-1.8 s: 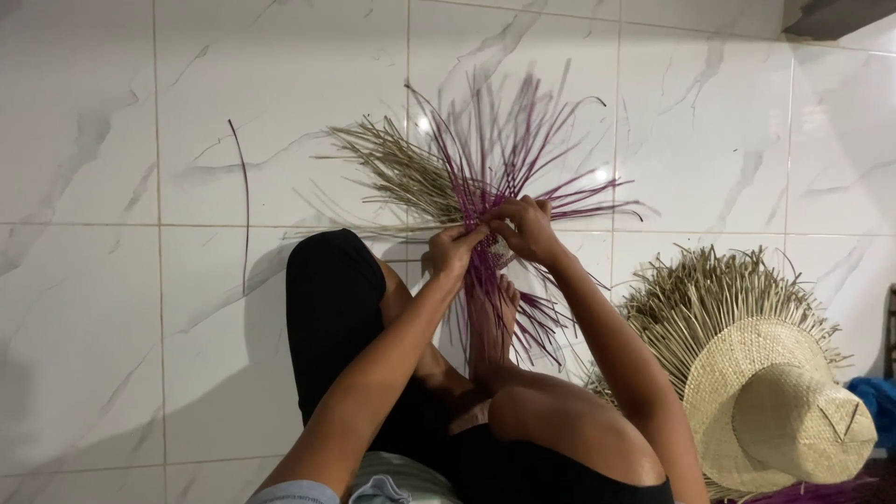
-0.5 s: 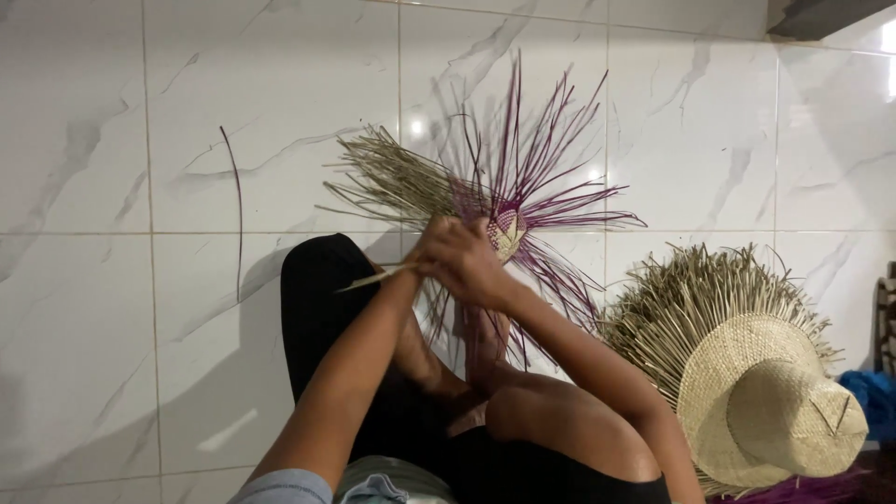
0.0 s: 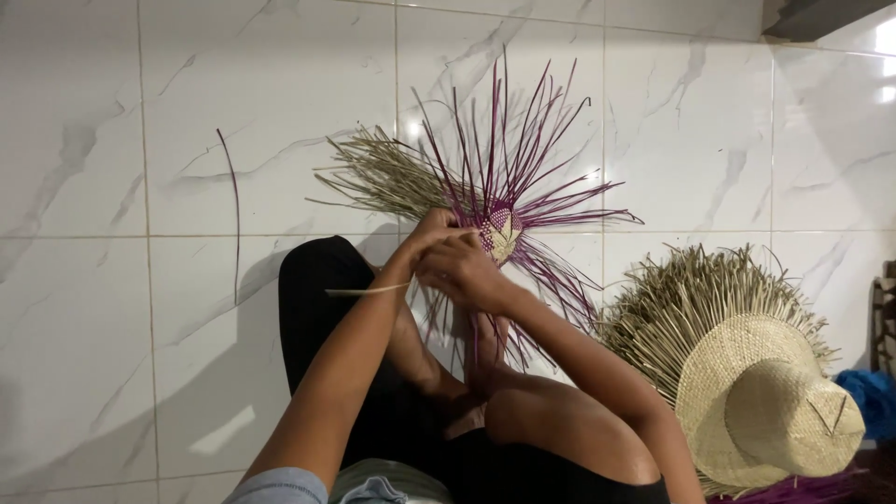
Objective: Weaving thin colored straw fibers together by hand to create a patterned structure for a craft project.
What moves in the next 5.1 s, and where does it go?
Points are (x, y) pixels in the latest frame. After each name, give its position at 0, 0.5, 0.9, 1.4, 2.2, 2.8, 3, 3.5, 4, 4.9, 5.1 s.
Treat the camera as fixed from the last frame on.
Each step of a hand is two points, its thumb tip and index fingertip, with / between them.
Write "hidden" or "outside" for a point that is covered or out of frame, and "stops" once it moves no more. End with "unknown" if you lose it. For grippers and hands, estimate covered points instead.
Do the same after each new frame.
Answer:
right hand: (420, 278)/(422, 274) (484, 256)/(473, 227) (468, 229)/(479, 216) (467, 238)/(475, 225) (471, 230)/(477, 225) (469, 228)/(483, 221) (479, 237)/(485, 232) (473, 238)/(485, 230) (470, 225)/(482, 217) (472, 220)/(482, 215) (474, 234)/(485, 228)

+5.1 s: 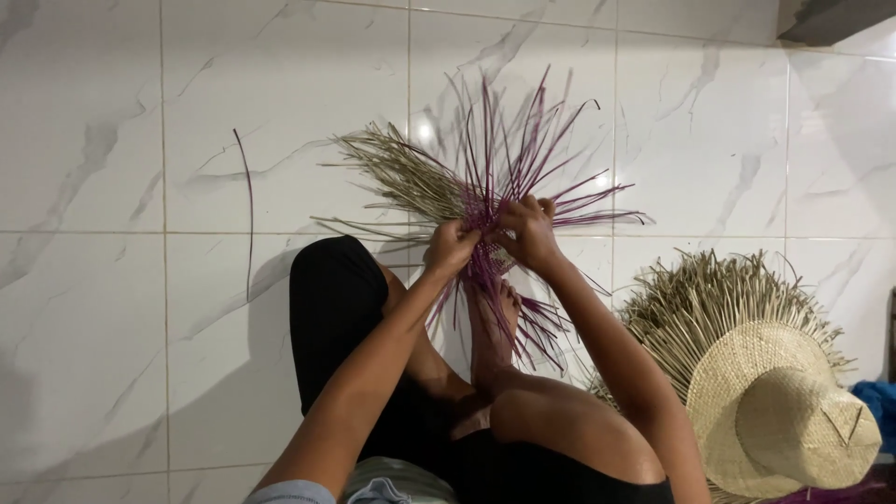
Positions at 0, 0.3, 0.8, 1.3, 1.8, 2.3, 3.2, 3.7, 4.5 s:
left hand: (477, 232)/(475, 239) (482, 234)/(476, 241) (482, 232)/(480, 238) (484, 234)/(478, 229) (471, 215)/(472, 212) (465, 238)/(460, 234) (466, 235)/(462, 235) (463, 237)/(465, 239) (470, 229)/(471, 232)
right hand: (484, 237)/(494, 232) (489, 223)/(493, 224) (487, 244)/(496, 237) (485, 231)/(481, 226) (445, 245)/(451, 236) (503, 213)/(498, 201) (467, 238)/(481, 228) (475, 240)/(480, 232) (477, 238)/(486, 226)

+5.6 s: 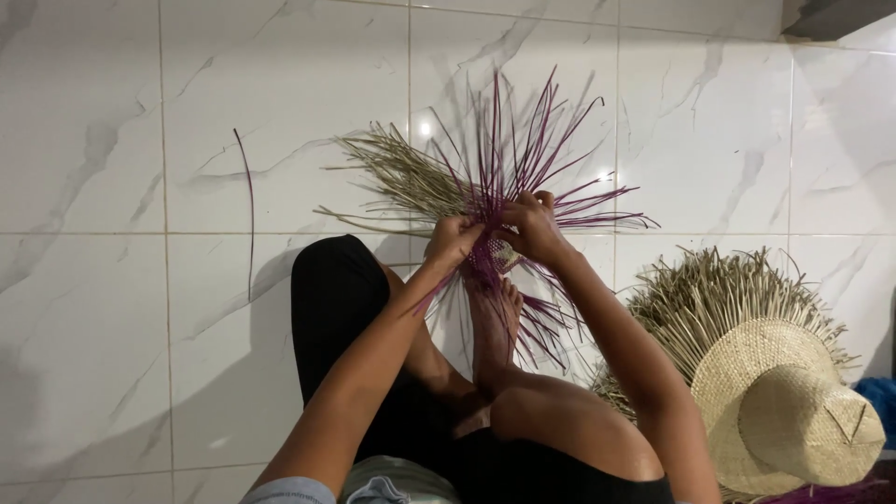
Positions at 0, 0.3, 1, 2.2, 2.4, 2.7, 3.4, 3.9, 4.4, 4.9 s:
purple and natural straw weaving: (493, 244) (495, 245) (496, 244) (509, 248) (513, 245) (525, 240) (502, 239) (502, 247) (503, 253) (496, 251)
left hand: (481, 230)/(480, 235) (489, 231)/(485, 229) (487, 231)/(487, 232) (502, 235)/(491, 231) (490, 227)/(489, 231) (493, 240)/(494, 246) (472, 239)/(468, 236) (475, 235)/(475, 234) stops
right hand: (488, 239)/(501, 228) (488, 225)/(502, 218) (492, 228)/(501, 220) (508, 238)/(515, 232) (489, 247)/(494, 240) (443, 275)/(445, 272) (513, 233)/(514, 242) (518, 235)/(517, 239) (488, 233)/(499, 215) (492, 236)/(493, 230)

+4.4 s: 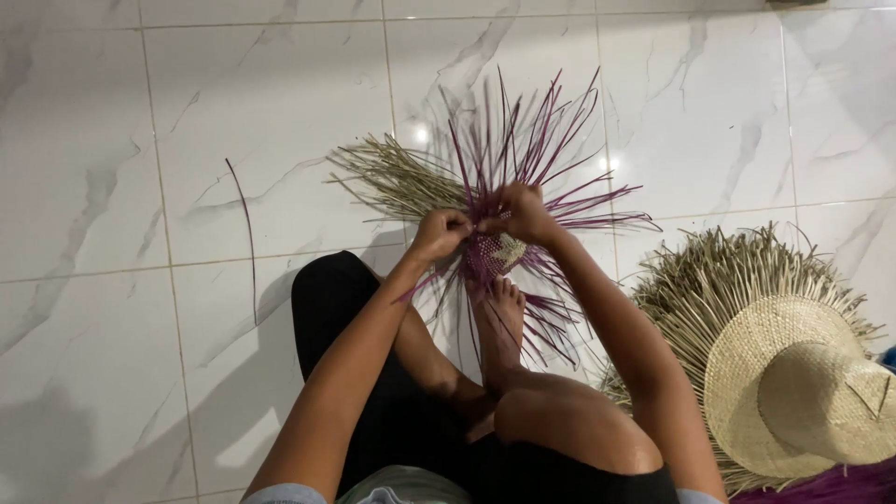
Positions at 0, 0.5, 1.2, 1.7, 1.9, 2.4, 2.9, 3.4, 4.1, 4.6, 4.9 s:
left hand: (471, 230)/(471, 226) (467, 228)/(468, 225) (474, 228)/(472, 224) (471, 227)/(470, 221) (470, 224)/(469, 221) (477, 225)/(474, 218) (480, 228)/(475, 222) (482, 226)/(479, 226) (490, 229)/(485, 232) (490, 227)/(489, 229) (492, 228)/(492, 227)
right hand: (475, 229)/(485, 210) (480, 231)/(480, 226) (475, 222)/(482, 215) (475, 224)/(487, 215) (476, 238)/(484, 226) (475, 216)/(488, 210) (486, 230)/(490, 226) (488, 234)/(494, 228) (494, 221)/(501, 219) (495, 221)/(506, 219) (498, 233)/(511, 230)

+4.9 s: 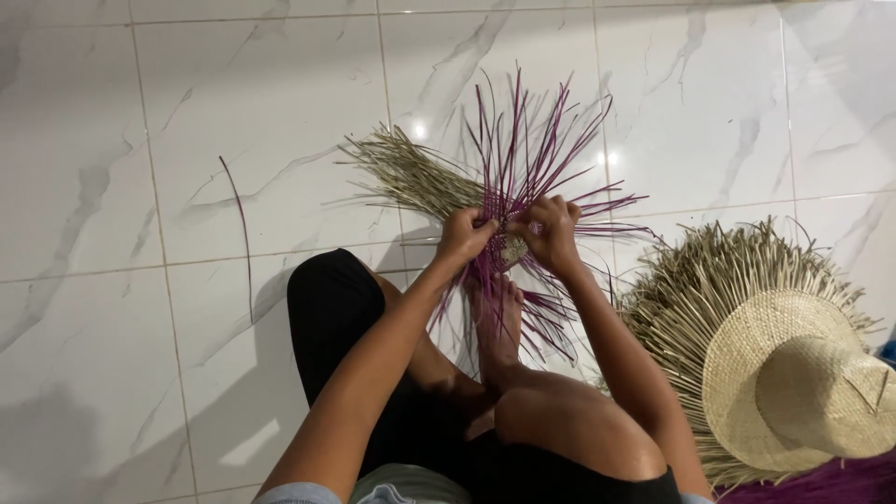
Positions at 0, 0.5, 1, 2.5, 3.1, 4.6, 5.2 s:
left hand: (495, 225)/(494, 224) (497, 224)/(491, 219) (480, 223)/(479, 226) (477, 222)/(473, 221) (478, 223)/(477, 221) (483, 220)/(481, 215) (487, 221)/(485, 219)
right hand: (501, 230)/(514, 227) (499, 224)/(499, 219) (459, 251)/(456, 247) (479, 229)/(498, 220) (483, 227)/(487, 222) (489, 222)/(497, 219) (487, 216)/(498, 210)

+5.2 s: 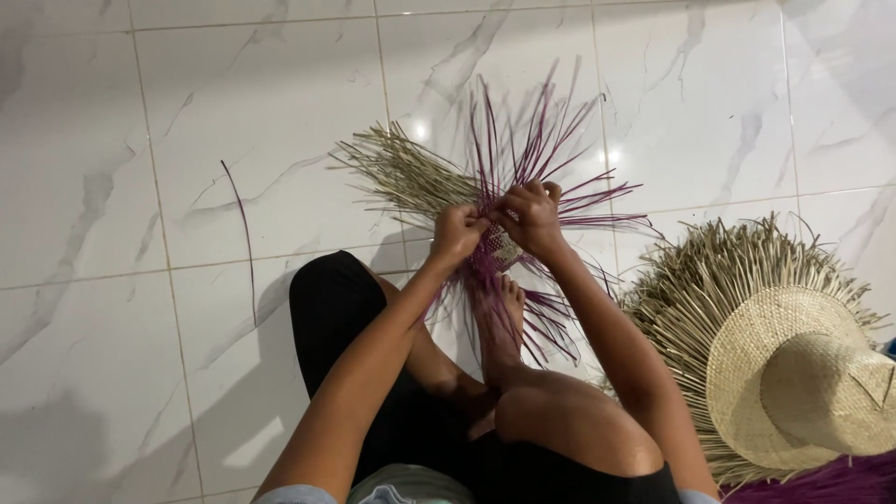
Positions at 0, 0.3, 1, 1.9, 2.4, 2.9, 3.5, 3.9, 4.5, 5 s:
purple and natural straw weaving: (494, 241) (493, 240) (496, 239) (495, 235) (498, 235) (498, 237) (507, 228) (504, 236) (493, 234) (494, 233)
left hand: (486, 223)/(485, 220) (483, 218)/(480, 220) (486, 221)/(485, 217) (486, 223)/(480, 221) (496, 223)/(484, 215) (497, 224)/(486, 217) (485, 218)/(481, 223) (485, 226)/(478, 227) (482, 228)/(469, 226) (479, 219)/(464, 227)
right hand: (486, 217)/(497, 212) (486, 228)/(497, 220) (487, 215)/(496, 205) (492, 245)/(480, 238) (500, 202)/(496, 205) (495, 221)/(493, 212) (449, 254)/(451, 244) (413, 280)/(425, 278) (492, 232)/(493, 245) (487, 236)/(488, 243)

